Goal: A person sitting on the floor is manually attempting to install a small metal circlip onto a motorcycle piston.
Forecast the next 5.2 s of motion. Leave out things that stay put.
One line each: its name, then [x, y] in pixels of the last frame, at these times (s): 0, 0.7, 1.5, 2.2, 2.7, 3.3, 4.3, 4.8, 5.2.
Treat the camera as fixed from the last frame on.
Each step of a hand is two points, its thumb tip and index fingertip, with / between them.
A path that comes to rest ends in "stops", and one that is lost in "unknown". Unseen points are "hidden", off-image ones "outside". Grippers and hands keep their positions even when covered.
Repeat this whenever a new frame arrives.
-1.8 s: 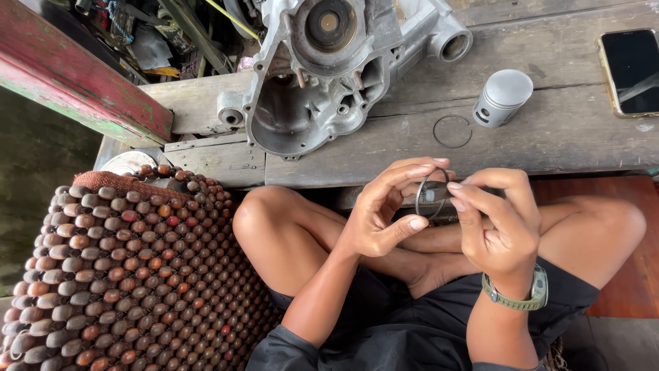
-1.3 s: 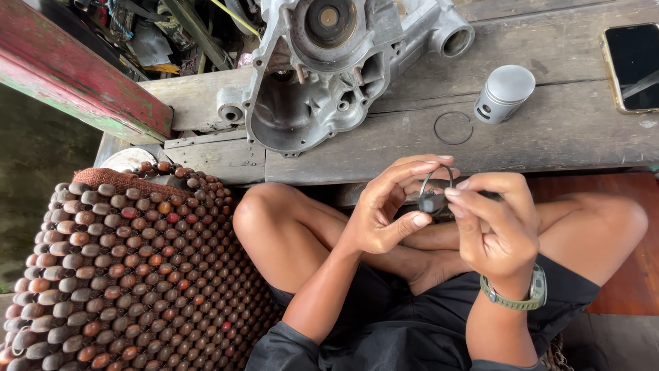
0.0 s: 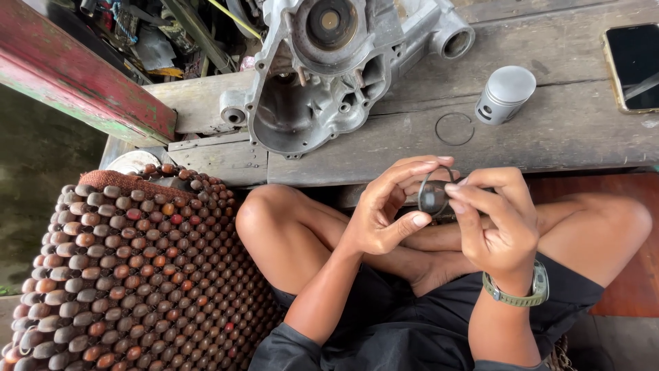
small gray grinding stone on a shank: [429, 199] [431, 186] [430, 210] [431, 202] [434, 195] [442, 192] [443, 192] [433, 211] [432, 197]
right hand: [452, 195]/[453, 187] [454, 187]/[457, 178] [451, 204]/[455, 194] [448, 199]/[454, 187] [457, 195]/[461, 184] [463, 193]/[467, 182] [461, 199]/[466, 186] [451, 209]/[454, 200] [452, 200]/[456, 188]

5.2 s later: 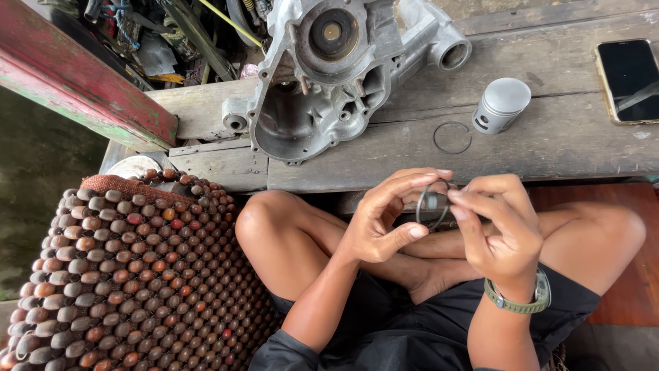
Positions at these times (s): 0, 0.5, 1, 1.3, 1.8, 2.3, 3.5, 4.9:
small gray grinding stone on a shank: [431, 202] [436, 219] [433, 199] [431, 201] [430, 214] [433, 205] [442, 188] [438, 206]
left hand: [427, 232]/[433, 179] [430, 231]/[435, 178] [427, 232]/[432, 177] [427, 231]/[432, 177] [429, 231]/[438, 178] [430, 233]/[438, 180] [423, 216]/[440, 170] [434, 219]/[447, 172]
right hand: [451, 205]/[455, 194] [454, 216]/[458, 208] [454, 203]/[458, 192] [452, 206]/[456, 193] [449, 214]/[453, 204] [453, 210]/[457, 198] [463, 201]/[466, 187] [464, 205]/[458, 198]

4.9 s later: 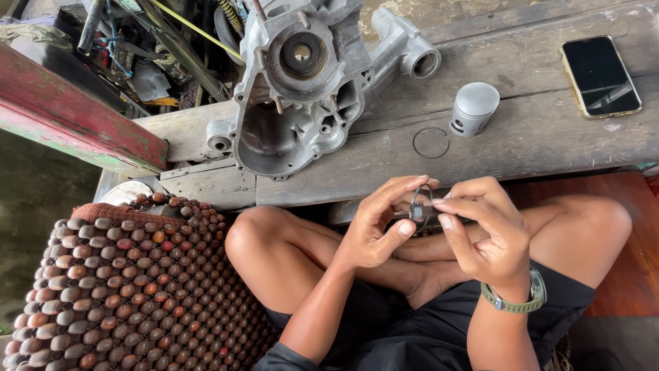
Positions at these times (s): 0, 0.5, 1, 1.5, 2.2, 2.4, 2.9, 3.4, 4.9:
small gray grinding stone on a shank: [417, 211] [427, 195] [425, 195] [421, 211] [418, 206] [417, 210] [420, 195] [421, 199] [411, 214]
left hand: [413, 224]/[424, 178] [419, 231]/[426, 184] [415, 233]/[421, 181] [416, 239]/[420, 184] [412, 238]/[419, 183] [412, 238]/[421, 185] [410, 226]/[419, 185] [412, 226]/[422, 181] [415, 236]/[427, 190]
right hand: [442, 209]/[436, 202] [452, 201]/[443, 197] [449, 201]/[443, 194] [438, 224]/[441, 205] [437, 220]/[436, 204] [437, 223]/[436, 208] [438, 214]/[439, 198] [440, 215]/[441, 200] [432, 228]/[430, 211]

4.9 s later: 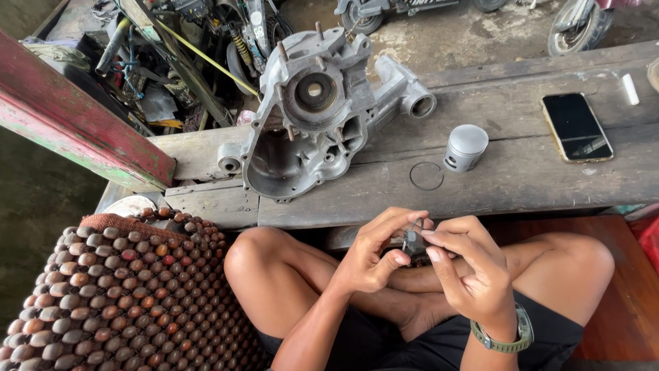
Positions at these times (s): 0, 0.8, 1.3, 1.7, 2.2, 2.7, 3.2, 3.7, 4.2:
small gray grinding stone on a shank: [411, 237] [418, 219] [411, 235] [413, 222] [417, 229] [419, 223] [419, 223] [416, 239] [419, 233]
right hand: [430, 251]/[428, 235] [434, 241]/[435, 223] [428, 254]/[427, 237] [431, 246]/[429, 225] [436, 250]/[433, 233] [439, 245]/[436, 227] [441, 244]/[438, 226] [436, 251]/[439, 235] [437, 248]/[439, 232]

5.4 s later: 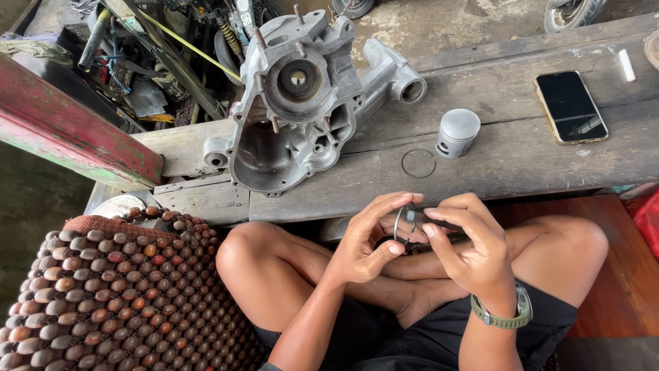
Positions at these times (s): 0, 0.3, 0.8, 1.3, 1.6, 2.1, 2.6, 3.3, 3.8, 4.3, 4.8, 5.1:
small gray grinding stone on a shank: [411, 215] [407, 215] [409, 236] [410, 220] [408, 222] [408, 238] [412, 224] [413, 238] [412, 225] [410, 239] [423, 233] [422, 231]
right hand: [426, 223]/[426, 212] [427, 223]/[424, 213] [424, 243]/[427, 225] [428, 232]/[429, 216] [427, 226]/[422, 215] [421, 235]/[418, 225] [428, 229]/[424, 218] [428, 239]/[426, 223] [428, 228]/[425, 213] [423, 234]/[420, 221] [433, 232]/[432, 219] [432, 232]/[430, 218]

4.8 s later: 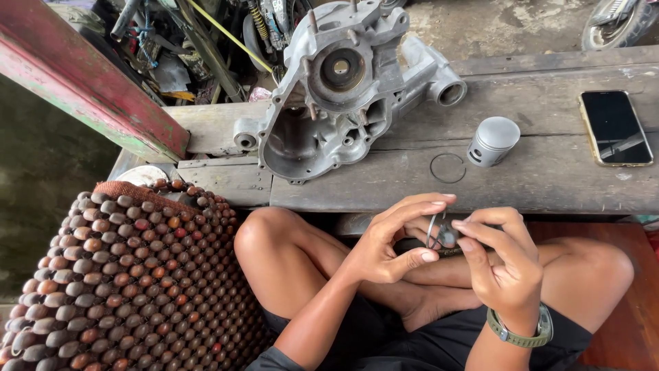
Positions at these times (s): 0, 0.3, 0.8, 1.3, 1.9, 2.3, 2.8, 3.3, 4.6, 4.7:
left hand: [437, 260]/[442, 205] [432, 253]/[442, 208] [434, 251]/[442, 212] [430, 245]/[439, 201] [434, 246]/[444, 201] stops

